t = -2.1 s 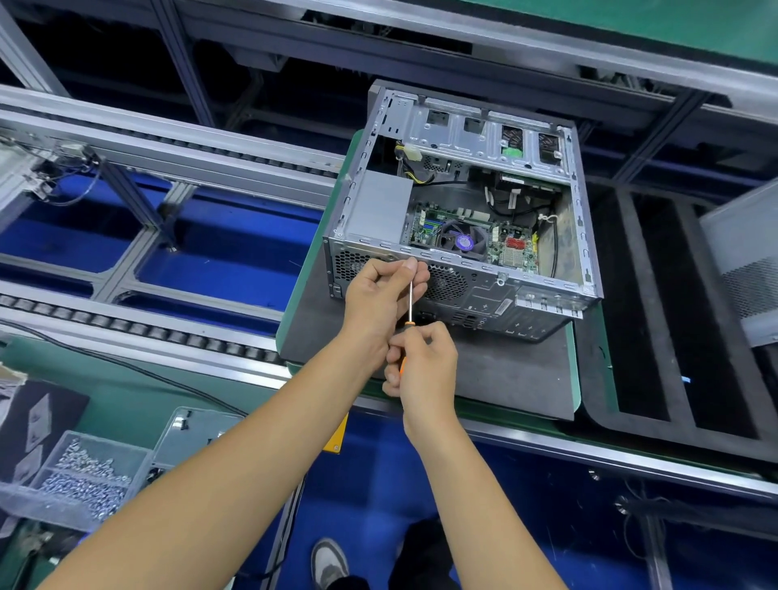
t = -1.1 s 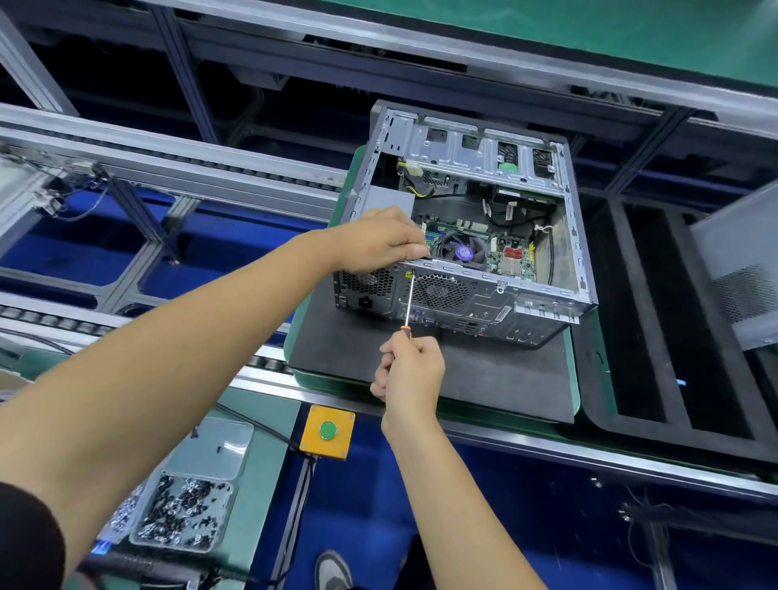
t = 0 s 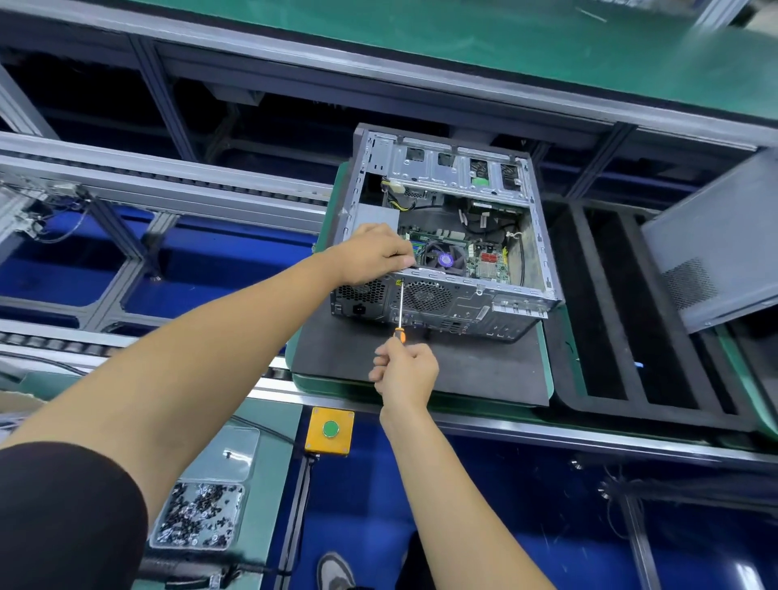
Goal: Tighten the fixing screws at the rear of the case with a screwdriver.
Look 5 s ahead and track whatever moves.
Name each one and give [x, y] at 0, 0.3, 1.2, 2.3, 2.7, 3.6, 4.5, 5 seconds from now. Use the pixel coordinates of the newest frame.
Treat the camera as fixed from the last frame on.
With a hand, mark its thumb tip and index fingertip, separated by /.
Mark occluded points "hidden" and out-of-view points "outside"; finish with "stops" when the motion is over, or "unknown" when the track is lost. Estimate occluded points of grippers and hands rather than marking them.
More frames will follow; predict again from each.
right hand: [384, 352]/[390, 354] [387, 351]/[386, 356] [384, 351]/[393, 354] [382, 349]/[398, 351] [372, 338]/[368, 337] [374, 361]/[392, 354] [399, 338]/[386, 348] [374, 343]/[379, 346]

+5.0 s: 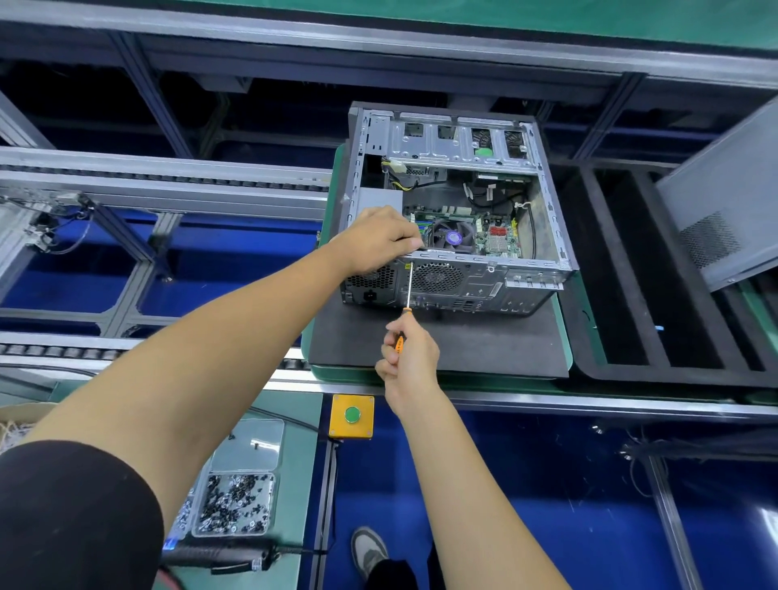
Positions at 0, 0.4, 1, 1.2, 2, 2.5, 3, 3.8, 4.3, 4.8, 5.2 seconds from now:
orange and black handled screwdriver: [406, 314] [418, 321] [447, 354] [447, 359] [438, 362] [468, 360] [472, 353] [462, 346] stops
left hand: [416, 237]/[397, 252] [420, 240]/[423, 236] [414, 321]/[404, 321] [405, 315]/[404, 318] [407, 318]/[409, 311] [451, 308]/[445, 309] [461, 305]/[438, 308] [454, 299]/[432, 300] [456, 303]/[437, 303] [456, 309]/[442, 307] [460, 311]/[441, 309]
right hand: [388, 328]/[394, 332] [404, 341]/[413, 340] [440, 378]/[448, 373] [444, 377]/[451, 377] [442, 385]/[450, 381] [466, 370]/[480, 378] [468, 365]/[477, 368] [458, 357]/[464, 362] [451, 358]/[451, 361] [453, 358]/[452, 360] [458, 360]/[455, 360]

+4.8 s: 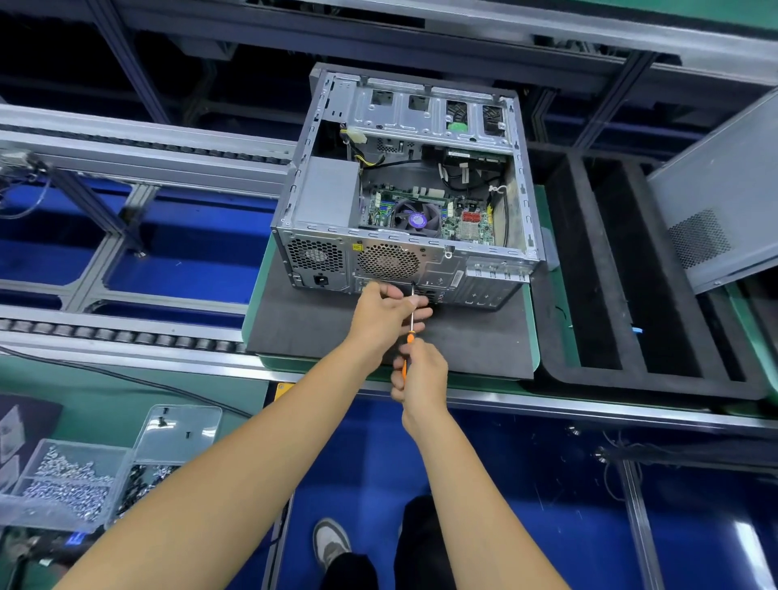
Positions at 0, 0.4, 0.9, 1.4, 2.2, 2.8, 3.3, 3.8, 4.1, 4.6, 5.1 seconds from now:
left hand: [412, 297]/[396, 295] [416, 300]/[395, 297] [415, 307]/[388, 300] [413, 303]/[400, 302] [449, 230]/[400, 252] [450, 233]/[394, 247] [451, 234]/[394, 248] [451, 236]/[400, 247] [452, 238]/[402, 246] [450, 236]/[398, 245] [449, 234]/[404, 246]
right hand: [404, 351]/[403, 353] [411, 353]/[408, 354] [407, 352]/[411, 357] [399, 350]/[399, 353] [415, 348]/[421, 357] [409, 346]/[418, 352] [410, 346]/[414, 349] [408, 343]/[415, 351] [401, 340]/[401, 340] [390, 341]/[400, 348] [411, 343]/[418, 353]

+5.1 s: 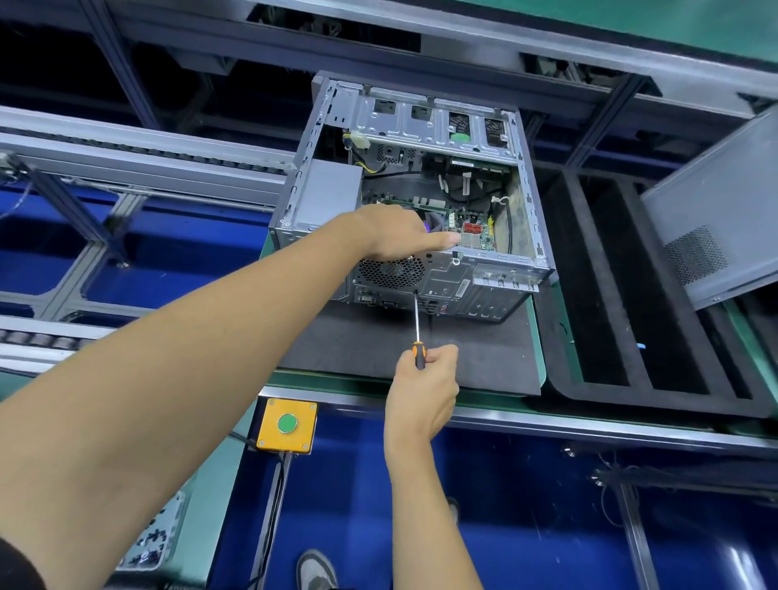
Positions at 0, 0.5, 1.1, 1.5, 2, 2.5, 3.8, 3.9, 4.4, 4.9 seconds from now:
right hand: [415, 355]/[423, 365] [410, 355]/[423, 365] [415, 350]/[409, 361] [403, 346]/[413, 354] [415, 348]/[428, 351] [397, 353]/[407, 354] [406, 360]/[417, 365] [415, 358]/[423, 367] [394, 355]/[401, 354] [423, 348]/[432, 361]

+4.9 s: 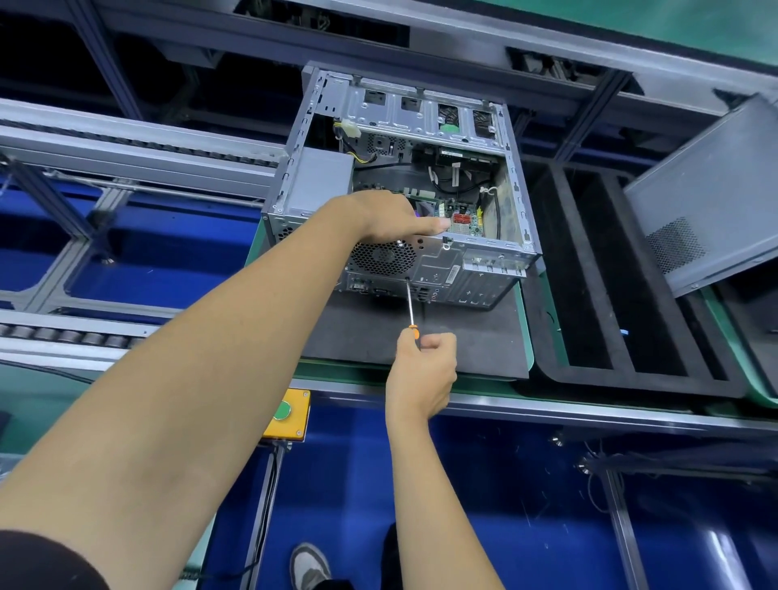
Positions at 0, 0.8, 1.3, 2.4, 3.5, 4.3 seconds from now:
orange and black handled screwdriver: [413, 330] [414, 332] [436, 334] [436, 326] [401, 327] [356, 325]
left hand: [449, 221]/[403, 244] [450, 220]/[406, 238] [378, 315]/[367, 307] [373, 293]/[377, 293] [359, 283]/[368, 285] [356, 271]/[365, 294]
right hand: [414, 333]/[424, 345] [403, 350]/[409, 348] [443, 337]/[455, 346] [440, 330]/[451, 329] [404, 334]/[416, 336] [358, 338]/[356, 346]

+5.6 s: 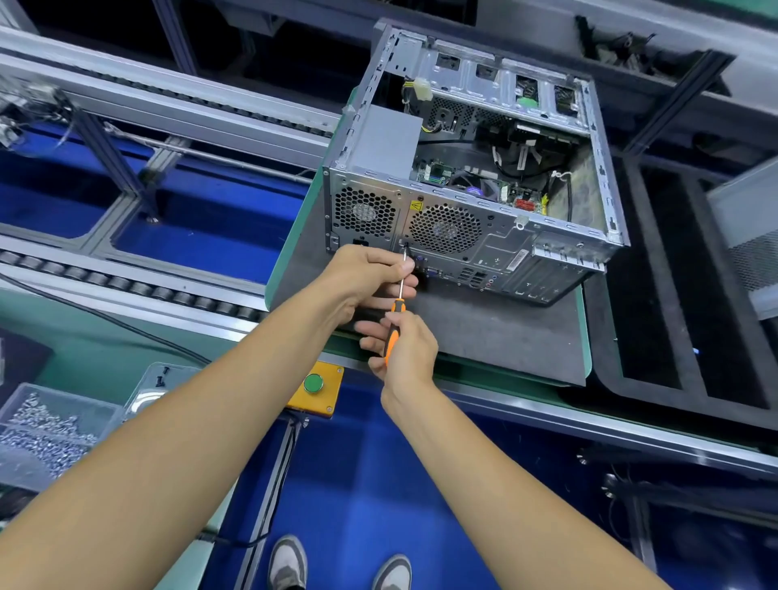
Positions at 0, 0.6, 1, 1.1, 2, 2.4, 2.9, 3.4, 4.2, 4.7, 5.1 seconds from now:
orange and black handled screwdriver: [397, 309] [388, 301] [386, 295] [388, 298] [396, 289] [401, 295] [399, 281] [395, 276] [392, 273] [386, 303] hidden
left hand: [412, 266]/[413, 266] [371, 296]/[373, 329] [380, 292]/[403, 320] [384, 295]/[401, 324] [390, 287]/[396, 314] [411, 284]/[394, 303] [396, 288]/[384, 295] [383, 276]/[394, 286] [390, 284]/[385, 288] [395, 285]/[406, 281] [404, 286]/[392, 273]
right hand: [387, 320]/[381, 322] [380, 305]/[379, 319] [424, 215]/[462, 150] [433, 202]/[441, 143] [427, 219]/[411, 186] [426, 216]/[411, 186] [427, 217]/[411, 192] [429, 221]/[414, 204] [425, 213]/[412, 198] [422, 214]/[413, 195] [422, 214]/[411, 191]

